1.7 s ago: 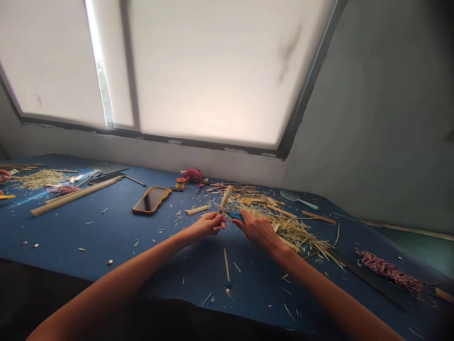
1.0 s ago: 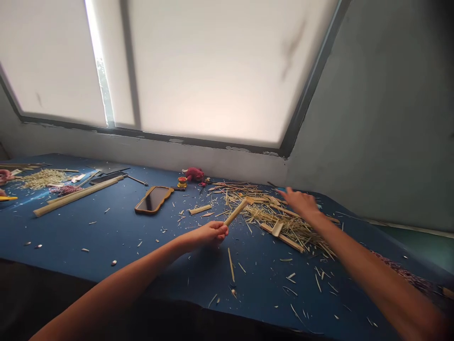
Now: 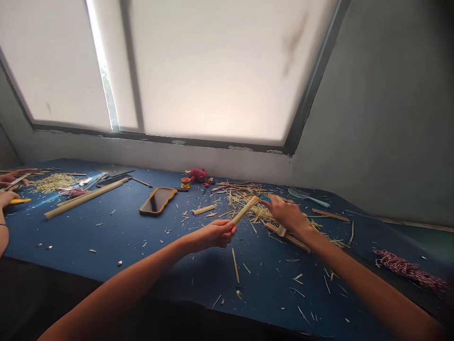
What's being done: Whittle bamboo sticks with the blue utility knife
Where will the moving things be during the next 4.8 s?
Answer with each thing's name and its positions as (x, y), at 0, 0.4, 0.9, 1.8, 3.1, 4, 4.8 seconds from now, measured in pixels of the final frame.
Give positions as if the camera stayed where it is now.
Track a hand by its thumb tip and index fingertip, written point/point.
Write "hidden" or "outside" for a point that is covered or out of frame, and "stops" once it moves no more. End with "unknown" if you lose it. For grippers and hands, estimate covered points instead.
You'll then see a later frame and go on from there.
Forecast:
short bamboo stick: (244, 210) (234, 206) (245, 211) (247, 211) (236, 202) stops
blue utility knife: (265, 199) (258, 215) (268, 201) (274, 193) (252, 217) (248, 221) (248, 214)
left hand: (236, 221)/(233, 231) (233, 217)/(231, 227) (238, 224)/(235, 235) (233, 224)/(229, 231) (227, 216)/(224, 226) (230, 218)/(226, 231) (229, 217)/(225, 230)
right hand: (263, 205)/(271, 207) (258, 221)/(265, 220) (271, 205)/(278, 208) (274, 198)/(281, 203) (254, 225)/(262, 221) (250, 224)/(258, 220) (249, 219)/(256, 217)

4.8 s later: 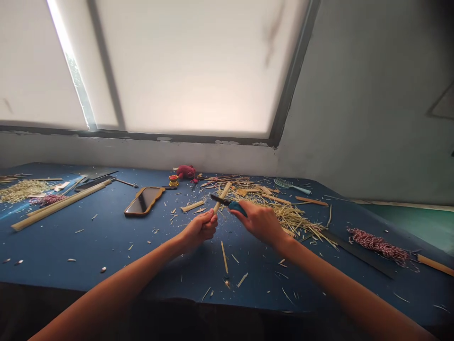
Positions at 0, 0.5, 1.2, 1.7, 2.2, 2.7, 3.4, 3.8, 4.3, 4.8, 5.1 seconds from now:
short bamboo stick: (222, 197) (215, 193) (219, 199) (219, 200) (222, 207) (192, 207) (213, 211) (212, 215) (216, 207) (218, 206) (217, 211)
blue utility knife: (234, 206) (250, 188) (243, 197) (241, 198) (246, 202) (303, 188) (248, 212) (244, 218) (252, 202) (258, 206) (248, 215)
left hand: (216, 210)/(212, 222) (214, 203)/(210, 221) (215, 204)/(216, 219) (218, 207)/(215, 219) (222, 210)/(215, 222) (181, 217)/(175, 231) (206, 209)/(204, 222) (202, 215)/(197, 226) (203, 213)/(194, 224) (206, 207)/(200, 216) (204, 213)/(199, 220)
right hand: (235, 210)/(242, 207) (249, 192)/(254, 192) (243, 202)/(247, 202) (241, 203)/(248, 201) (244, 207)/(251, 202) (307, 193)/(315, 192) (249, 219)/(255, 213) (244, 225)/(251, 217) (261, 203)/(266, 200) (258, 214)/(265, 207) (247, 223)/(254, 215)

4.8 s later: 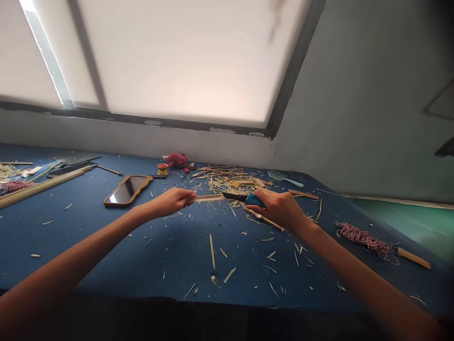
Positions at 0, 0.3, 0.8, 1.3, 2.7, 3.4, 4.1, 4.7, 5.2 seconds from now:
short bamboo stick: (208, 198) (206, 203) (207, 197) (196, 187) (223, 193) (225, 192) (219, 199) (197, 178) (196, 176)
blue utility knife: (250, 199) (239, 207) (239, 196) hidden (254, 185) (257, 183) (249, 186) (211, 201) (211, 200)
left hand: (194, 199)/(188, 208) (192, 205)/(186, 212) (202, 198)/(194, 208) (188, 190)/(189, 201) (218, 206)/(218, 209) (225, 211)/(225, 224) (223, 207)/(228, 223) (201, 189)/(199, 207) (199, 189)/(199, 205)
right hand: (249, 207)/(257, 200) (238, 216)/(246, 208) (234, 200)/(243, 196) unknown

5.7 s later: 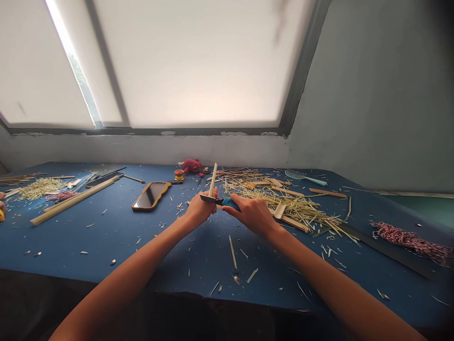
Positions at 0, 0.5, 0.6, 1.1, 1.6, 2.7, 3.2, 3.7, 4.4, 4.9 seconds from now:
short bamboo stick: (213, 181) (214, 185) (215, 186) (218, 188) (220, 189) (216, 185) (216, 186) (216, 185) (225, 198) (220, 184)
blue utility knife: (228, 202) (228, 203) (228, 203) (228, 205) (230, 203) (230, 203) (228, 206) (228, 205) (237, 195) (230, 202)
right hand: (223, 209)/(234, 205) (225, 210)/(234, 205) (225, 210)/(234, 205) (224, 212)/(233, 205) (227, 211)/(236, 204) (225, 209)/(236, 206) (224, 211)/(234, 207) (224, 211)/(234, 207) (232, 199)/(240, 201) (227, 209)/(236, 206)

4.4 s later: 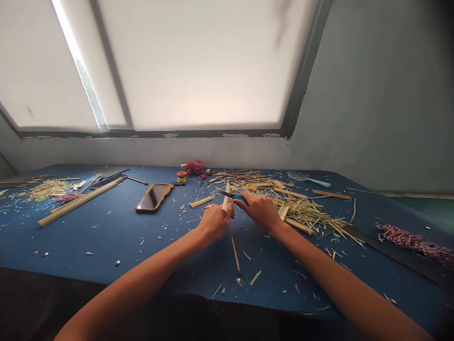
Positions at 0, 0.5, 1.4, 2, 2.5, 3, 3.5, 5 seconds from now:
short bamboo stick: (226, 200) (221, 186) (222, 188) (223, 192) (236, 199) (237, 191) (231, 185) (230, 182)
blue utility knife: (239, 197) (232, 205) (237, 203) (242, 193) (263, 192) (260, 188) (240, 195) (243, 193)
left hand: (231, 204)/(231, 217) (225, 200)/(226, 206) (225, 201)/(225, 208) (227, 200)/(226, 208) (247, 222)/(243, 223) (236, 202)/(237, 215) (227, 197)/(227, 208) (227, 196)/(227, 208)
right hand: (234, 201)/(242, 203) (229, 211)/(238, 208) (233, 206)/(240, 205) (239, 198)/(246, 201) (245, 187)/(256, 193) (248, 187)/(254, 192) (235, 200)/(245, 200) (241, 194)/(252, 194)

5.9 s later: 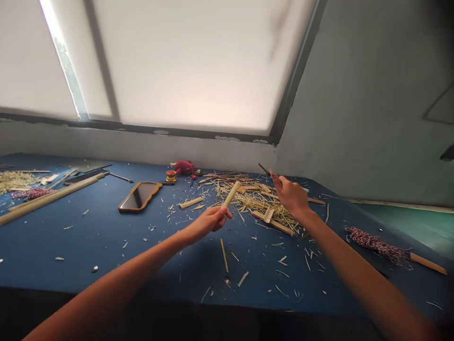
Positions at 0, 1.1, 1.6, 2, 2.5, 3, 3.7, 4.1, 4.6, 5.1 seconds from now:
short bamboo stick: (230, 196) (210, 207) stops
blue utility knife: (273, 177) (234, 204) (231, 190) (231, 203) (228, 216) (227, 209) (227, 205) stops
left hand: (229, 206)/(229, 218) (213, 187)/(219, 186) (213, 189)/(222, 186) (211, 188)/(220, 185) (209, 185)/(219, 184) (207, 184)/(212, 185) (207, 183)/(211, 185) (211, 184)/(218, 186) (209, 184)/(218, 187) (207, 183)/(217, 187)
right hand: (270, 176)/(275, 187) (258, 211)/(235, 202) (261, 193)/(234, 189) (252, 203)/(231, 198) (247, 212)/(226, 209) (245, 205)/(224, 205) (247, 206)/(226, 204) (248, 203)/(226, 202) (250, 204)/(227, 201) (248, 207)/(225, 204)

